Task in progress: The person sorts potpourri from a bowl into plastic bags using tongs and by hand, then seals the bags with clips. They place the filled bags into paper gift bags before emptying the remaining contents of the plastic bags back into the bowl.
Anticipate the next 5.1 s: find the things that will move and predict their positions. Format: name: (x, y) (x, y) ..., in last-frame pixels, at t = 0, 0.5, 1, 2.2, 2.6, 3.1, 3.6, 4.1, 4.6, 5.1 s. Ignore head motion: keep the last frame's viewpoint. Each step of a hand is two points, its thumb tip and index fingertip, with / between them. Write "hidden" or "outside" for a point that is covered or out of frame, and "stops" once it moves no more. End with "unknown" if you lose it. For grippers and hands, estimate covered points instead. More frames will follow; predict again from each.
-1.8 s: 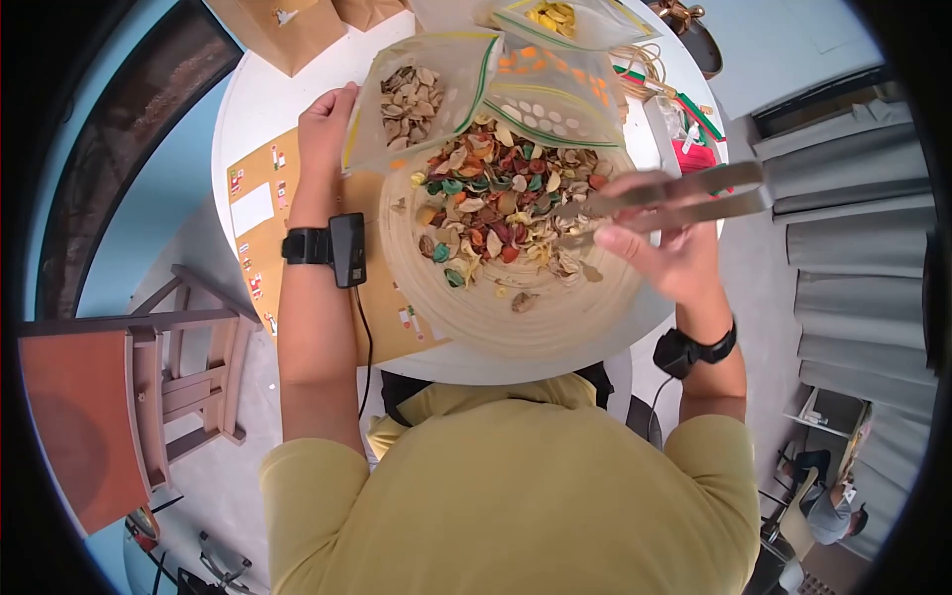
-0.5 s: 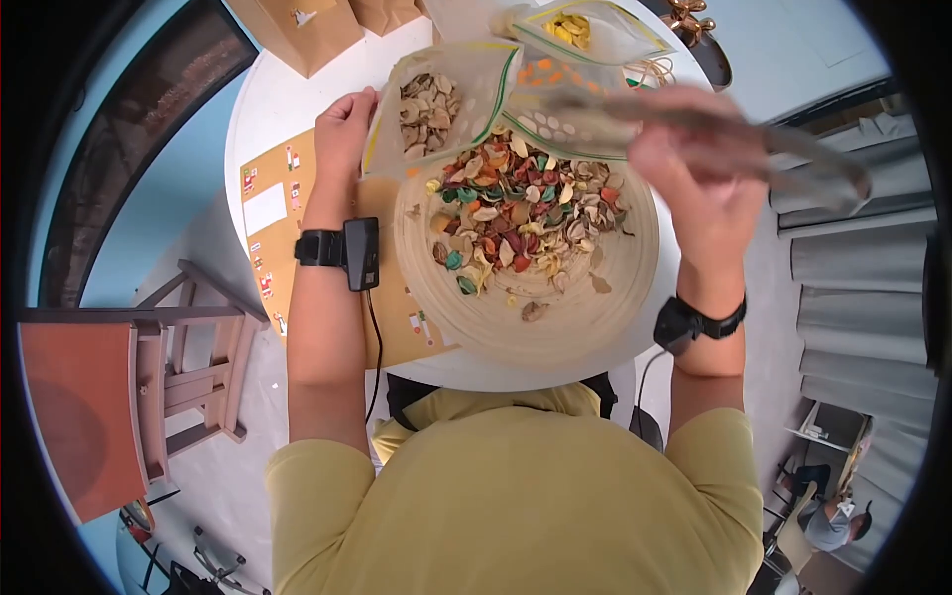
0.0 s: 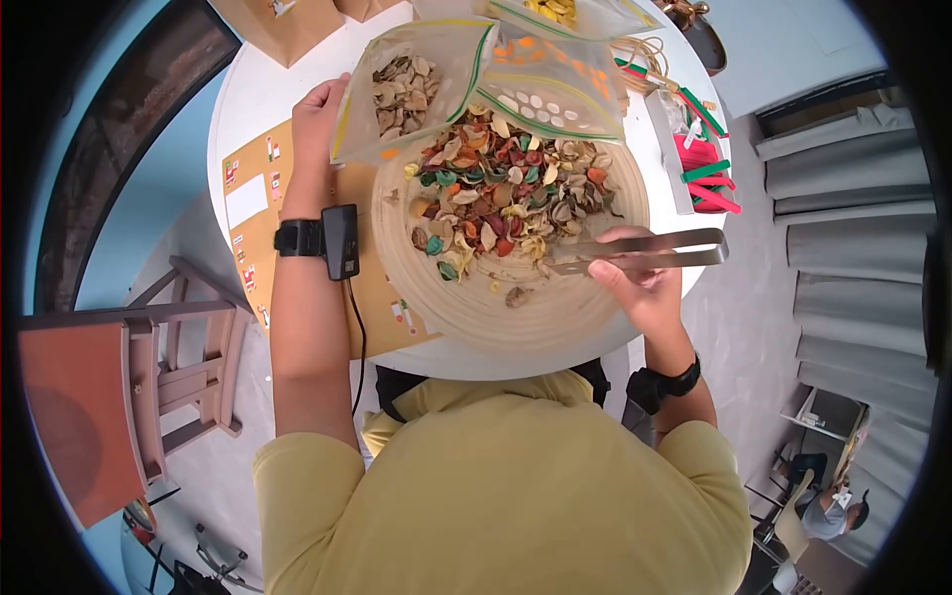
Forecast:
metal tongs: (640, 251) (610, 270) (603, 280) (618, 268) (621, 255) (616, 234) (644, 242) (654, 25) (679, 158) (675, 163)
zip bag of beige potpourri: (411, 89) (411, 90) (412, 89) (413, 88) (413, 87) (418, 89) (415, 87) (415, 91) (404, 90) (482, 100)
left hand: (343, 76)/(357, 85) (342, 77)/(357, 87) (344, 76)/(356, 84) (346, 77)/(359, 85) (346, 78)/(360, 87) (349, 78)/(360, 86) (348, 79)/(361, 88) (349, 78)/(360, 89) (344, 78)/(357, 86) (429, 161)/(405, 102)
right hand: (592, 271)/(603, 252) (566, 300)/(578, 271) (557, 308)/(577, 290) (565, 297)/(590, 271) (556, 280)/(571, 262) (554, 277)/(568, 245) (602, 258)/(611, 246) (581, 29)/outside (688, 141)/(662, 149) (696, 142)/(673, 150)

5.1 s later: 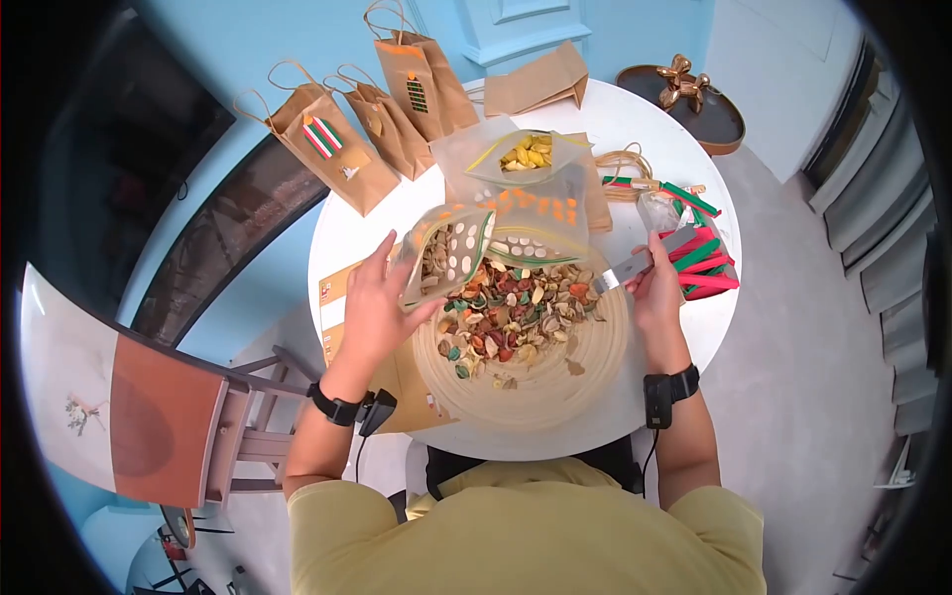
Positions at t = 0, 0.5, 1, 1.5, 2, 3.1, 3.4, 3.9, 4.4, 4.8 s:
zip bag of beige potpourri: (443, 253) (397, 214) (371, 208) (372, 265) stops
zip bag of yellow potpourri: (525, 155) (525, 155) (525, 155) (536, 149) (390, 82) (359, 172) stops
zip bag of brown potpourri: (528, 220) (528, 220) (528, 220) (541, 214) (416, 131) (368, 212) stops
clear dotted zip bag for mixed potpourri: (467, 149) (467, 149) (467, 149) (467, 149) (467, 149) (503, 161) (500, 161) (547, 213) (540, 221) (493, 192)
left hand: (429, 293)/(407, 258) (357, 210)/(349, 213) (336, 220)/(329, 215) (517, 214)/(527, 177) (371, 60)/(362, 55) (501, 208)/(491, 197) (495, 191)/(489, 189) (517, 220)/(511, 219) (508, 219)/(504, 213) (441, 173)/(435, 168)
right hand: (658, 233)/(642, 247) (650, 236)/(635, 252) (647, 235)/(633, 253) (650, 234)/(637, 253) (648, 234)/(635, 252) (649, 234)/(635, 252) (648, 234)/(633, 252) (633, 241)/(623, 222) (591, 256)/(613, 224) (629, 257)/(632, 224)

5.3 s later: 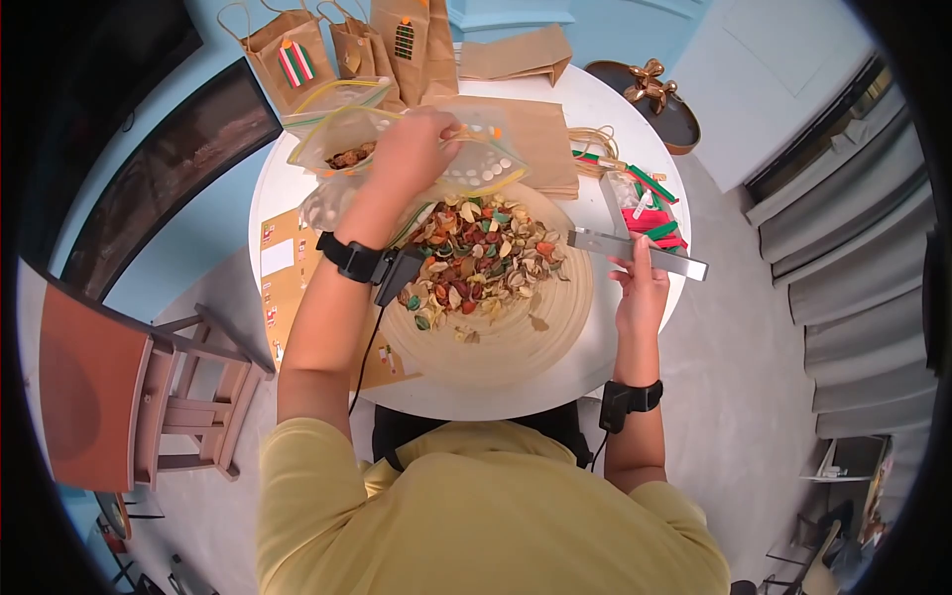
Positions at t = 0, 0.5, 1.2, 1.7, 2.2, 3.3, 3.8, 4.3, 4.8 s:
metal tongs: (637, 254) (594, 247) (572, 208) (554, 182) (545, 171) (543, 195) (575, 202) (560, 217) (555, 216)
left hand: (454, 140)/(453, 125) (440, 144)/(434, 134) (442, 148)/(435, 138) (447, 148)/(440, 138) (444, 140)/(439, 130) unknown
right hand: (640, 239)/(629, 234) (581, 241)/(590, 225) (552, 206)/(567, 193) (534, 183)/(548, 169) (526, 172)/(540, 155) (526, 198)/(536, 186) (561, 202)/(569, 189) (545, 220)/(557, 203) (542, 221)/(554, 201)

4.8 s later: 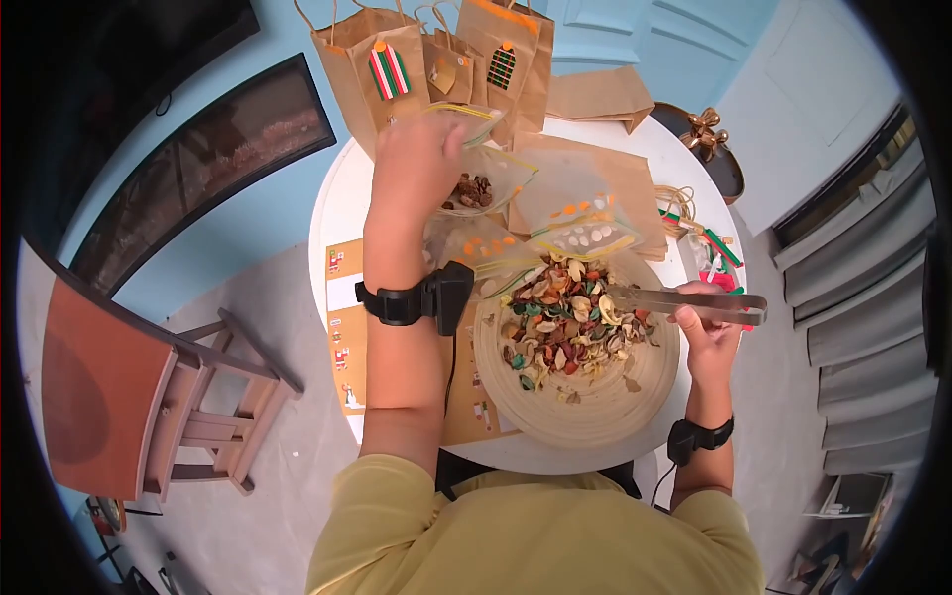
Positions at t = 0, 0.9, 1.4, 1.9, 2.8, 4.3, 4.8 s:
metal tongs: (687, 303) (641, 148) (691, 308) (690, 309) (673, 302) (664, 295) (665, 279)
zip bag of yellow potpourri: (464, 126) (441, 158) (441, 163) (442, 162) (446, 162) (460, 158) (460, 158)
left hand: (459, 128)/(458, 122) (399, 149)/(394, 149) (410, 153)/(400, 150) (410, 151)/(399, 147) (413, 152)/(404, 149) (573, 211)/(576, 206) (574, 212)/(577, 206)
right hand: (678, 308)/(685, 288) (629, 143)/(631, 126) (683, 307)/(691, 294) (674, 316)/(683, 297) (653, 309)/(657, 294) (640, 301)/(644, 291) (643, 283)/(650, 272)

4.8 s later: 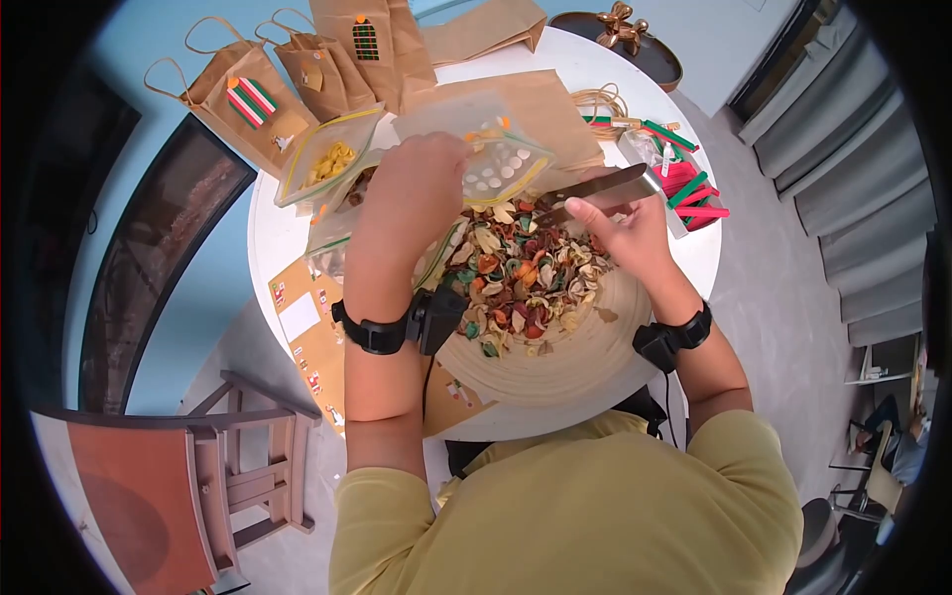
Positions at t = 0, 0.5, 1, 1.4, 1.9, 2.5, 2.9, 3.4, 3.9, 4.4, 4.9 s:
metal tongs: (595, 195) (594, 194) (585, 149) (591, 169) (567, 213) (584, 148) (620, 184) (628, 214) (603, 225) (567, 146) (641, 183)
right hand: (569, 209)/(578, 193) (581, 193)/(581, 187) (572, 146)/(573, 137) (571, 173)/(577, 153) (550, 217)/(550, 211) (563, 151)/(565, 137) (601, 190)/(606, 168) (630, 196)/(629, 205) (599, 210)/(601, 220) (565, 131)/(558, 138) (640, 167)/(637, 167)

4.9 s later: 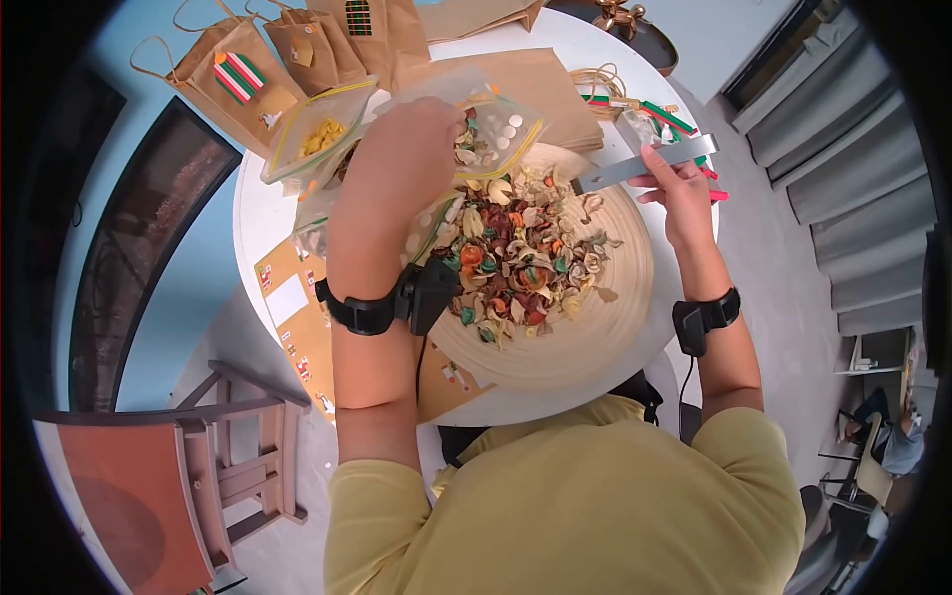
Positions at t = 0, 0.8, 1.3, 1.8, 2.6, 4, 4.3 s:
metal tongs: (643, 164) (596, 196) (593, 259) (583, 216) (608, 222) (644, 179) (572, 203)
right hand: (643, 147)/(639, 147) (588, 187)/(585, 188) (561, 286)/(566, 254) (561, 237)/(563, 210) (603, 206)/(605, 219) (646, 159)/(645, 169) (572, 183)/(571, 196)

